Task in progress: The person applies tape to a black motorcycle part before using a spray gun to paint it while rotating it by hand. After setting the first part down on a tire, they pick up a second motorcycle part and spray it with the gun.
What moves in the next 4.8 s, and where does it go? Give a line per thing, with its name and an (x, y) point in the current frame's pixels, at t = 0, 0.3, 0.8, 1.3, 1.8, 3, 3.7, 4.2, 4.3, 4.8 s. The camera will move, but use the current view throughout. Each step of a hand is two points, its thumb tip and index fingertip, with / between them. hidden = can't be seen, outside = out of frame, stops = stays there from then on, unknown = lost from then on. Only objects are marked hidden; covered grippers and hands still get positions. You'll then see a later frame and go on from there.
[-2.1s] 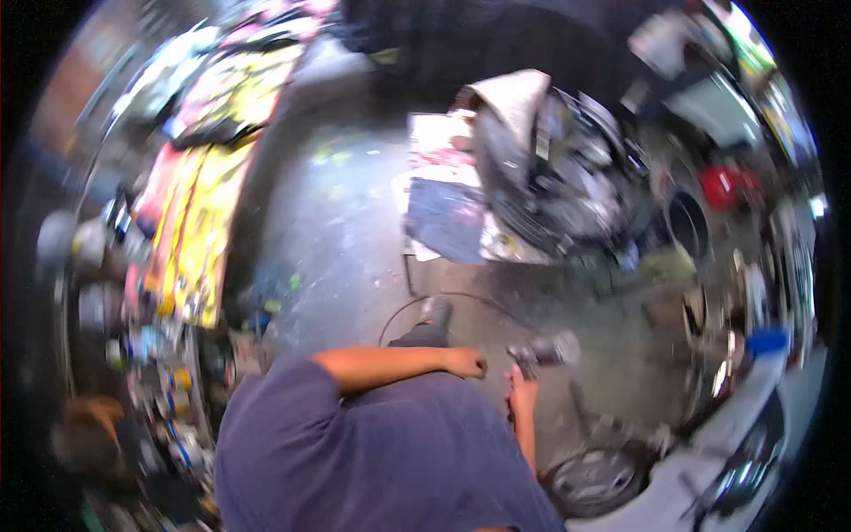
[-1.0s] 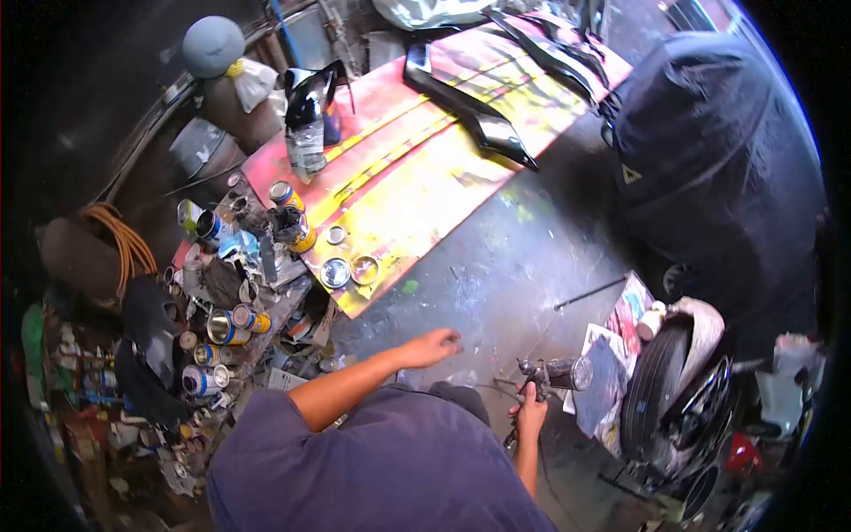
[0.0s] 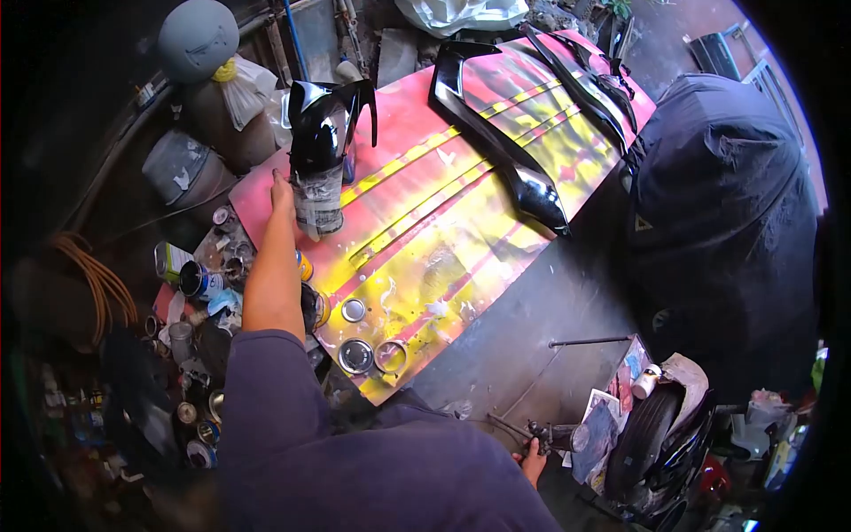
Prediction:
metal paint spray gun: (551, 436) (548, 430) (548, 433) (554, 473) outside outside outside outside outside outside
glossy black motorcycle fender: (323, 138) (323, 135) (318, 114) (305, 91) (484, 497) (436, 499) (433, 507) (428, 510) (430, 514) (438, 495)
left hand: (276, 170)/(296, 176) (275, 167)/(291, 175) (263, 155)/(284, 150) (227, 163)/(255, 145) (372, 523)/(384, 499) (393, 486)/(395, 483) (394, 494)/(394, 489) (390, 497)/(379, 487) (395, 499)/(380, 490) (403, 478)/(390, 470)
right hand: (538, 440)/(529, 443) (533, 433)/(524, 437) (533, 438)/(525, 441) (540, 481)/(531, 482) outside outside outside outside outside outside

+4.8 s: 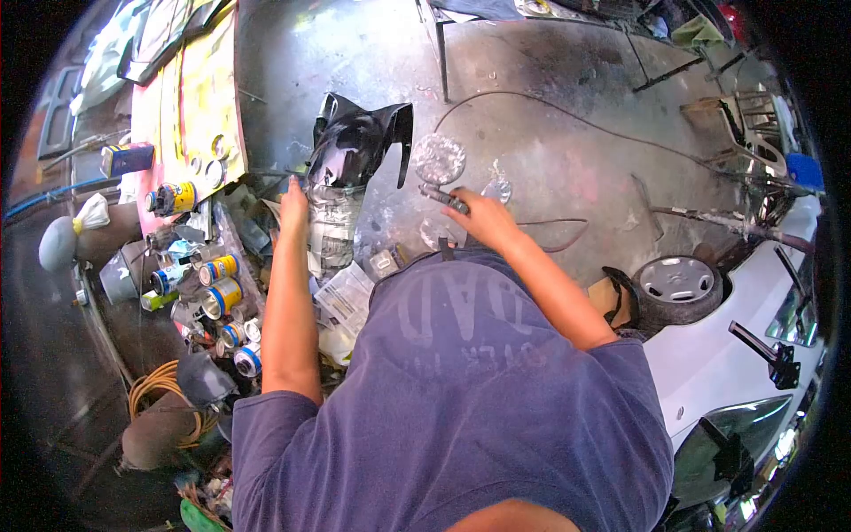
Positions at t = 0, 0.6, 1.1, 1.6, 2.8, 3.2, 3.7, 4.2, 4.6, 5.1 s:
metal paint spray gun: (437, 184) (470, 150) (441, 149) (459, 157) (441, 156) (490, 126) (504, 136) (441, 150) (435, 156) (443, 136)
glossy black motorcycle fender: (348, 156) (363, 129) (374, 130) (380, 139) (378, 151) (377, 160) (376, 156) (386, 164) (383, 164) (383, 182)
left hand: (287, 177)/(301, 191) (314, 164)/(332, 176) (329, 166)/(348, 176) (321, 158)/(342, 172) (313, 156)/(323, 174) (306, 162)/(315, 180) (306, 164)/(314, 183) (330, 152)/(327, 154) (340, 152)/(332, 160) (356, 158)/(341, 164)
right hand: (447, 210)/(456, 196) (454, 179)/(467, 176) (428, 186)/(439, 186) (447, 195)/(462, 192) (440, 194)/(448, 195) (474, 152)/(481, 157) (486, 157)/(493, 163) (439, 188)/(457, 179) (431, 193)/(442, 198) (436, 175)/(446, 179)

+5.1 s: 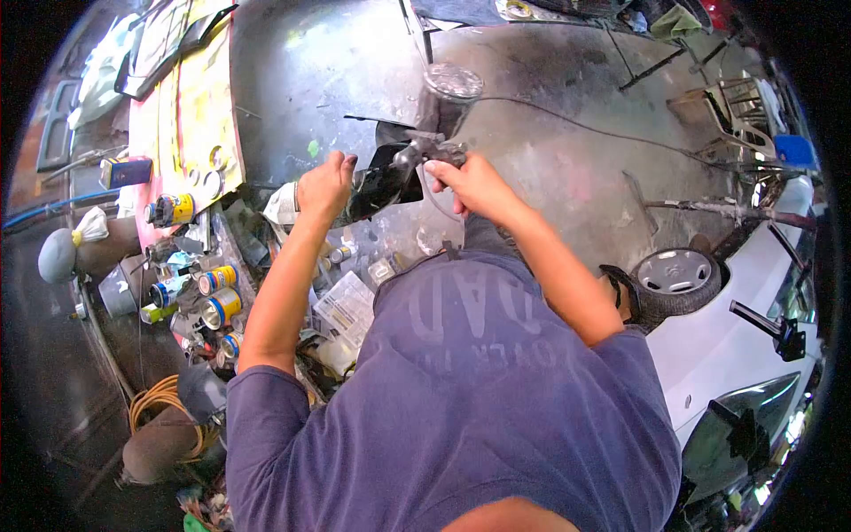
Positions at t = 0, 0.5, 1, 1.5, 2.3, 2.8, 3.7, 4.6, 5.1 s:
metal paint spray gun: (435, 132) (465, 131) (473, 138) (472, 138) (454, 109) (486, 120) (492, 82) (494, 118) (535, 151)
glossy black motorcycle fender: (379, 182) (385, 181) (387, 186) (385, 184) (397, 187) (405, 168) (413, 157) (406, 145) (407, 142)
left hand: (353, 158)/(338, 166) (359, 169)/(341, 173) (341, 161)/(334, 172) (319, 165)/(321, 187) (351, 201)/(343, 195) (376, 228)/(374, 215) (351, 220)/(354, 214) (343, 213)/(346, 206) (339, 211)/(342, 203)
right hand: (430, 168)/(439, 173) (454, 156)/(465, 157) (463, 165)/(469, 169) (464, 167)/(471, 173) (440, 136)/(449, 140) (467, 145)/(476, 151) (478, 106)/(479, 121) (484, 145)/(485, 165) (518, 169)/(519, 178)

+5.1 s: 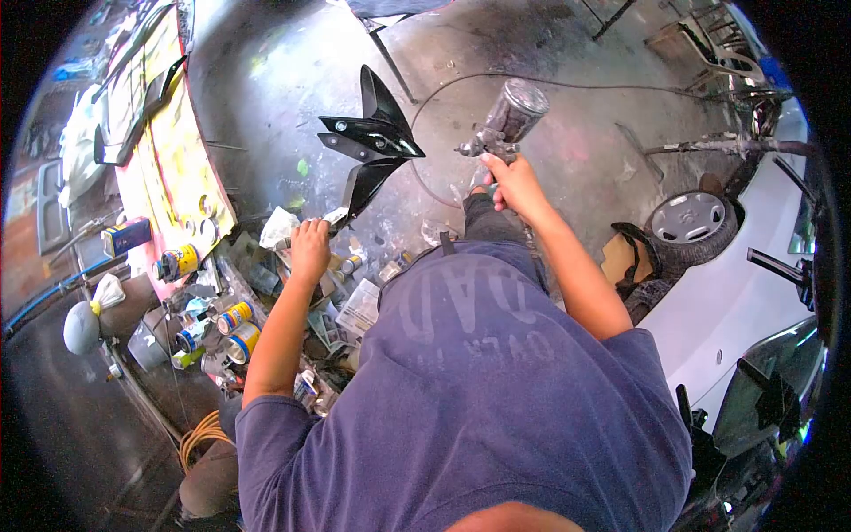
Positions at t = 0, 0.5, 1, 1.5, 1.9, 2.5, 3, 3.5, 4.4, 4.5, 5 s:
metal paint spray gun: (499, 133) (482, 111) (410, 136) (466, 131) (521, 126) (465, 145) (448, 163) (450, 152) (472, 109) (461, 117) (418, 127)
glossy black motorcycle fender: (372, 153) (373, 158) (360, 160) (359, 163) (328, 180) (293, 149) (289, 148) (288, 154) (299, 172) (301, 172) (302, 178)
left hand: (323, 236)/(324, 228) (314, 232)/(316, 220) (314, 227)/(318, 216) (307, 223)/(306, 205) (255, 210)/(271, 211) (248, 230)/(272, 230) (248, 236)/(263, 242) (245, 241)/(262, 241) stops
right hand: (483, 157)/(489, 166) (475, 138)/(475, 159) (409, 168)/(429, 160) (465, 159)/(473, 175) (510, 159)/(512, 165) (476, 189)/(484, 177) (479, 200)/(482, 176) (466, 199)/(474, 182) (463, 141)/(472, 147) (455, 154)/(465, 160) (441, 172)/(449, 147)

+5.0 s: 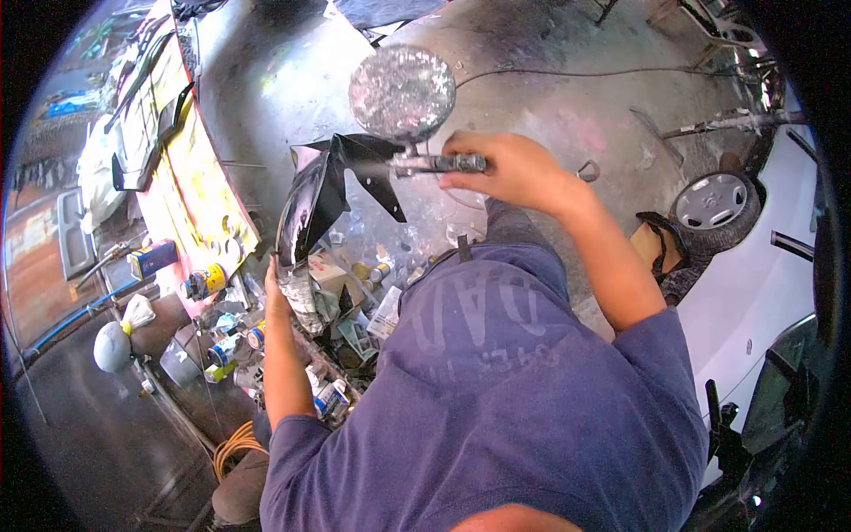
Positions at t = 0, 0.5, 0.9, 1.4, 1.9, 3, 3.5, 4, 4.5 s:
metal paint spray gun: (419, 140) (438, 183) (471, 114) (486, 123) (512, 94) (454, 79) (460, 108) (447, 56) (437, 71)
glossy black motorcycle fender: (319, 194) (318, 202) (323, 199) (316, 204) (322, 209) (341, 203) (344, 198) (359, 200) (362, 204)
left hand: (270, 256)/(288, 251) (266, 255)/(283, 253) (255, 251)/(267, 250) (247, 257)/(265, 251) (251, 257)/(266, 247) (293, 304)/(284, 285) (297, 300)/(289, 281) (298, 307)/(293, 287) (298, 301)/(297, 286)
right hand: (446, 183)/(453, 156) (470, 217)/(472, 191) (477, 153)/(484, 147) (475, 144)/(481, 155) (513, 123)/(511, 140) (463, 108)/(473, 110) (476, 141)/(481, 142) (454, 82)/(464, 82) (448, 101)/(458, 96)

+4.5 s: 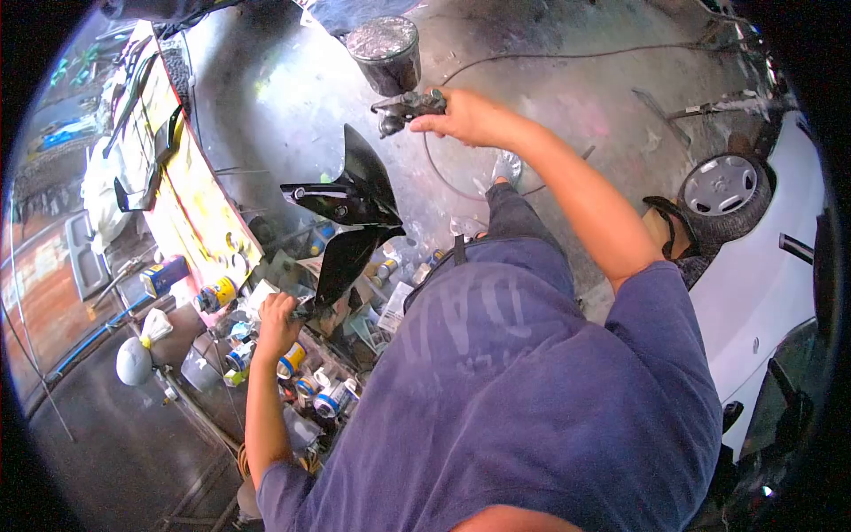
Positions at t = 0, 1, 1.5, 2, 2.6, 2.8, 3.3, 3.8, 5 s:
metal paint spray gun: (399, 93) (461, 69) (481, 67) (446, 74) (469, 89) (482, 90) (463, 137) (433, 121) (493, 71)
glossy black motorcycle fender: (350, 223) (345, 235) (299, 214) (300, 217) (299, 213) (292, 213) (299, 213) (304, 224) (295, 231)
left hand: (297, 321)/(295, 308) (275, 297)/(278, 280) (228, 274)/(244, 263) (228, 271)/(242, 263) (233, 273)/(246, 262) (230, 276)/(244, 264) (240, 265)/(252, 254) (238, 274)/(257, 262) (231, 311)/(253, 298)
right hand: (412, 126)/(426, 115) (460, 93)/(469, 99) (479, 92)/(488, 103) (437, 97)/(459, 117) (465, 118)/(477, 134) (472, 111)/(483, 130) (464, 185)/(478, 205) (434, 172)/(454, 166) (490, 115)/(493, 126)

